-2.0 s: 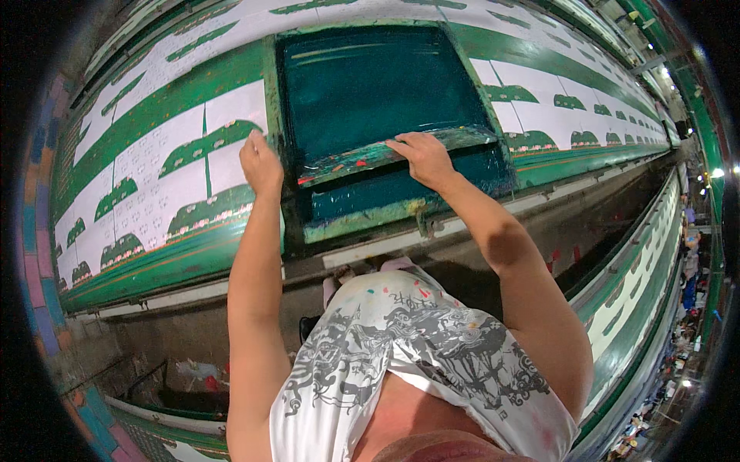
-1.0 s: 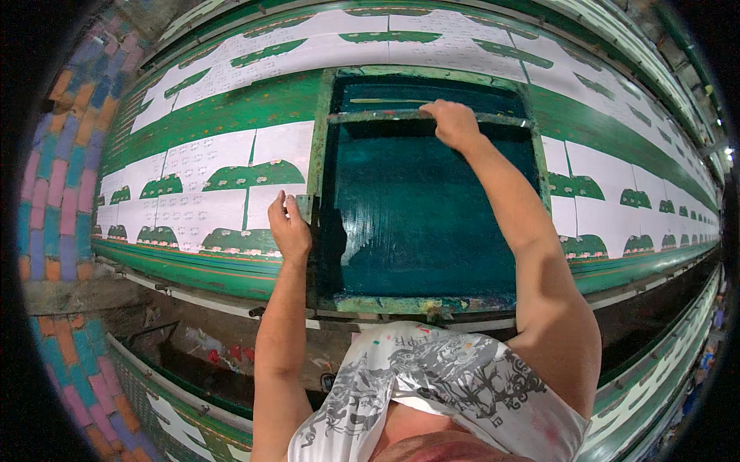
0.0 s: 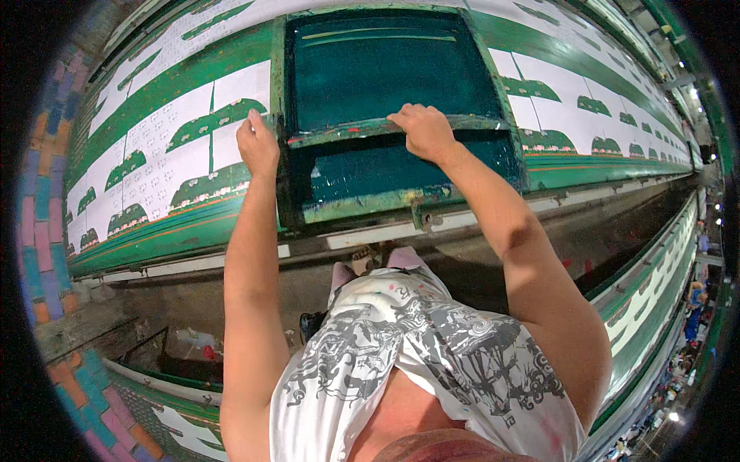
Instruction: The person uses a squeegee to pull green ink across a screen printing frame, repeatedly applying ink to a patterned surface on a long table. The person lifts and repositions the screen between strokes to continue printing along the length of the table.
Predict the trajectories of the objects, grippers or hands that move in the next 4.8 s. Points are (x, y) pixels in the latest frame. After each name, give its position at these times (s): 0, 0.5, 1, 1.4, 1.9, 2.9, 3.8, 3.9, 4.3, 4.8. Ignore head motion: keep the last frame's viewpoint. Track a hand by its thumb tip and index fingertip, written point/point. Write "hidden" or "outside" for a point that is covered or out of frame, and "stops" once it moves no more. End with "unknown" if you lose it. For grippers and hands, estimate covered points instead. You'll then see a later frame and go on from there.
green screen printing frame: (391, 110) (391, 110) (400, 103) (403, 99) (405, 96) (528, 90) (565, 106) (566, 106) (572, 109) (583, 115)
paint-stained squeegee: (395, 125) (410, 174) (430, 182) (433, 183) (434, 185) (573, 152) (601, 169) (604, 169) (608, 169) (596, 170)
left hand: (255, 111)/(256, 117) (260, 107)/(260, 116) (246, 119)/(245, 127) (238, 127)/(234, 143) (242, 124)/(243, 154) (402, 51)/(419, 71) (524, 94)/(524, 112) (531, 93)/(531, 113) (537, 99)/(533, 120) (542, 100)/(532, 122)
right hand: (409, 128)/(392, 119) (408, 183)/(402, 165) (455, 164)/(454, 148) (502, 127)/(501, 108) (526, 118)/(512, 109) (605, 108)/(591, 98) (631, 130)/(620, 121) (631, 131)/(620, 123) (632, 133)/(620, 125) (613, 180)/(612, 168)

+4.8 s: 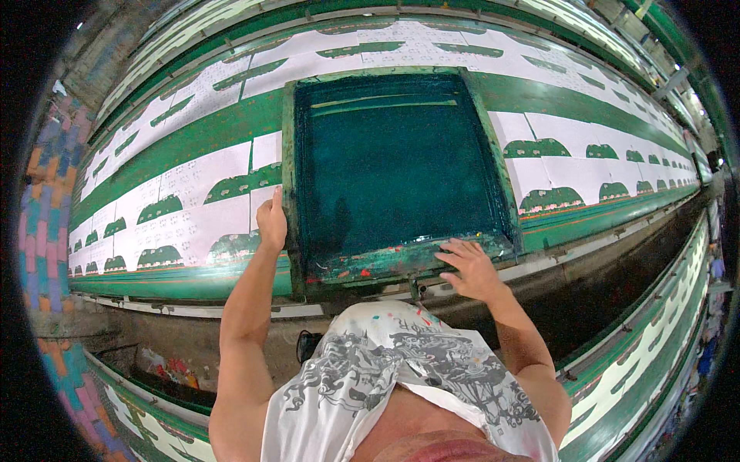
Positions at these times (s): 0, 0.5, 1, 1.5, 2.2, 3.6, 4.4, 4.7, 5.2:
green screen printing frame: (399, 173) (395, 176) (395, 176) (395, 176) (395, 176) (395, 176) (399, 162) (405, 175) (417, 166)
paint-stained squeegee: (409, 258) (408, 235) (413, 254) (389, 158) (382, 103) (419, 253) (421, 251) (432, 258) (441, 253)
left hand: (276, 187)/(279, 213) (287, 181)/(290, 202) (283, 180)/(290, 188) (274, 191)/(279, 194) (269, 200)/(267, 201) (276, 186)/(276, 190) (267, 187)/(262, 209) (261, 187)/(263, 212) (253, 184)/(257, 210)
right hand: (446, 270)/(441, 251) (427, 242)/(414, 231) (435, 257)/(415, 243) (407, 165)/(390, 152) (396, 107)/(383, 102) (408, 269)/(406, 246) (509, 225)/(504, 226) (512, 224)/(503, 229) (528, 216)/(514, 224)

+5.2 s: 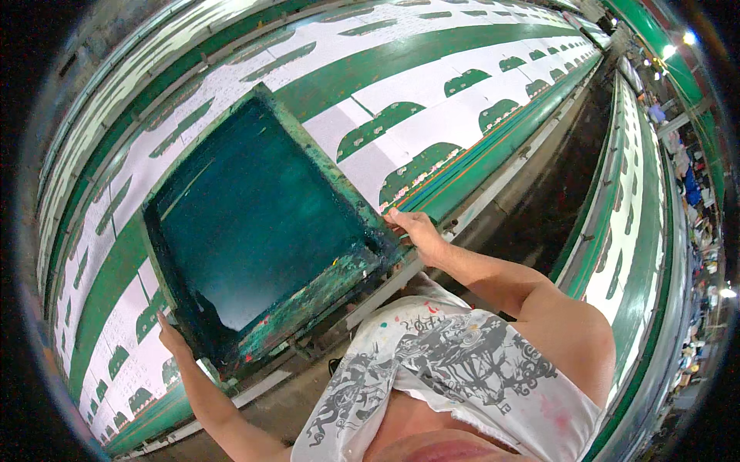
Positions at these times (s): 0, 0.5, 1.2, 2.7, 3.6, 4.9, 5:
green screen printing frame: (264, 222) (315, 161) (436, 104) (457, 104) stops
paint-stained squeegee: (312, 303) (372, 223) (486, 152) (501, 141) (498, 141) (422, 70) (425, 73)
left hand: (157, 309)/(174, 328) (171, 257)/(203, 255) (345, 145)/(360, 156) (406, 135)/(374, 141) (411, 134)/(386, 128) (426, 149)/(399, 139) (426, 149)/(399, 139)
right hand: (391, 211)/(384, 225) (449, 135)/(440, 147) (513, 103)/(505, 109) (509, 152)/(496, 140) (504, 140)/(491, 136) (428, 72)/(417, 70) (430, 75)/(419, 73)

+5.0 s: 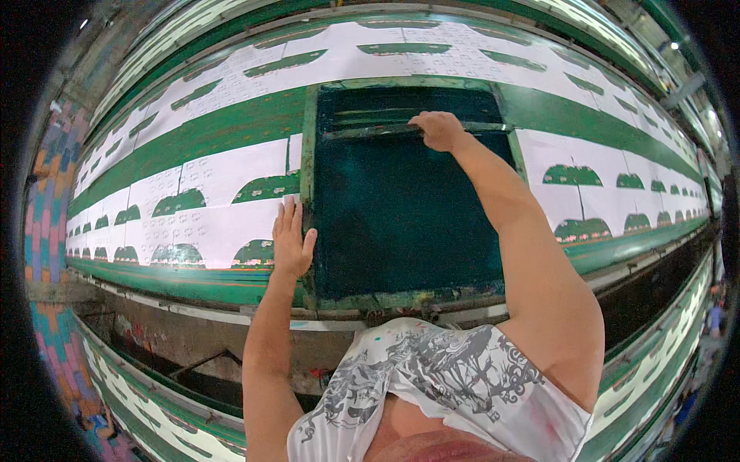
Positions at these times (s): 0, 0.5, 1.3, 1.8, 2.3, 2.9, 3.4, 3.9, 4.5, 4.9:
green screen printing frame: (410, 194) (410, 194) (410, 194) (423, 177) (425, 172) (504, 172) (589, 177) (610, 181) stops
paint-stained squeegee: (414, 128) (429, 222) (431, 273) (431, 273) (435, 274) (520, 256) (606, 242) (626, 245) (626, 247) (617, 245)
left hand: (314, 228)/(298, 202) (316, 210)/(301, 187) (306, 204)/(281, 188) (305, 212)/(274, 194) (294, 209)/(272, 200) (313, 166)/(325, 177) (498, 157)/(495, 171) (563, 176)/(560, 185) (568, 186)/(561, 204) (565, 186)/(553, 201)
right hand: (426, 132)/(413, 124) (437, 225)/(423, 216) (471, 244)/(473, 222) (527, 209)/(525, 190) (548, 202)/(533, 191) (597, 179)/(578, 165) (643, 184)/(631, 173) (656, 198)/(646, 188) (658, 200)/(648, 191) (633, 229)/(634, 220)

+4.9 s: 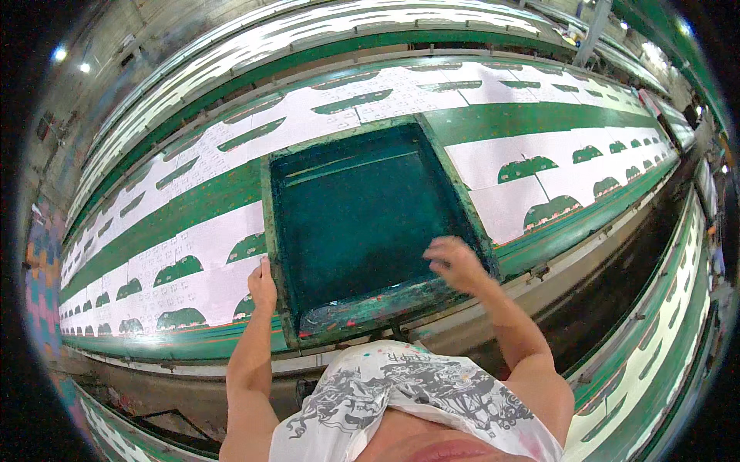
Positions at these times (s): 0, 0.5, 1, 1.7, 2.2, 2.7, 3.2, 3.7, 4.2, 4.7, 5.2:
paint-stained squeegee: (387, 305) (390, 293) (391, 302) (361, 206) (352, 157) (360, 174) (383, 254) (394, 296) (400, 297) (397, 302) (408, 298)
left hand: (265, 258)/(271, 275) (275, 263)/(266, 253) (282, 261)/(270, 243) (275, 270)/(261, 252) (273, 276)/(259, 258) (272, 275)/(260, 256) (274, 263)/(262, 246) (272, 258)/(261, 242) (259, 263)/(251, 255) (263, 263)/(257, 270) (252, 263)/(258, 272)
right hand: (434, 270)/(431, 257) (410, 296)/(395, 287) (412, 301)/(394, 293) (373, 209)/(358, 202) (360, 160)/(348, 156) (368, 179)/(360, 174) (394, 258)/(382, 251) (391, 311)/(385, 289) (454, 244)/(450, 225) (480, 218)/(475, 205) (495, 202)/(480, 197)

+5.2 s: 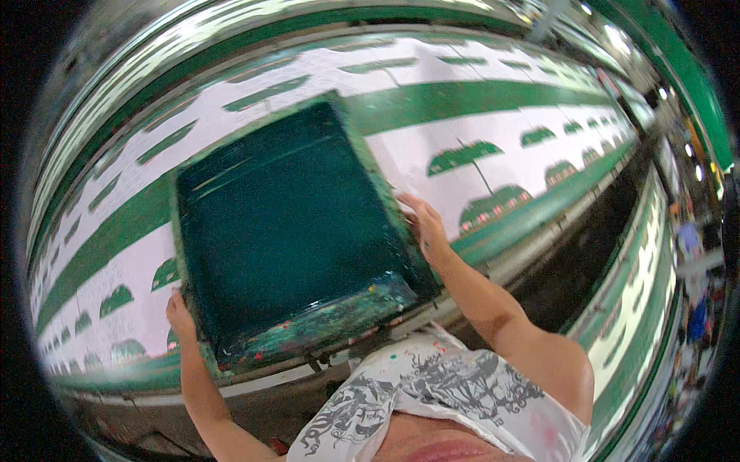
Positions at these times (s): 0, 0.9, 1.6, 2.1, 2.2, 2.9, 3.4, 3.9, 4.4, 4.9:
green screen printing frame: (289, 229) (447, 164) (510, 155) (517, 151) (515, 155) (510, 159) stops
paint-stained squeegee: (324, 321) (496, 228) (552, 204) (556, 202) (554, 203) (540, 202) (537, 201) (529, 174) (494, 112) (492, 105)
left hand: (174, 287)/(183, 294) (282, 195)/(307, 208) (427, 176)/(427, 183) (447, 174)/(445, 195) (447, 175)/(443, 197) (452, 183)/(443, 168) (457, 177)/(447, 162) (453, 182)/(440, 169) (453, 192)/(440, 177) (452, 194)/(438, 181)
right hand: (420, 203)/(403, 196) (531, 136)/(510, 132) (569, 141)/(552, 137) (570, 143)/(555, 140) (566, 144)/(553, 141) (549, 204)/(544, 195) (543, 203)/(533, 196) (528, 175)/(520, 168) (484, 119)/(475, 113) (481, 113)/(474, 107)

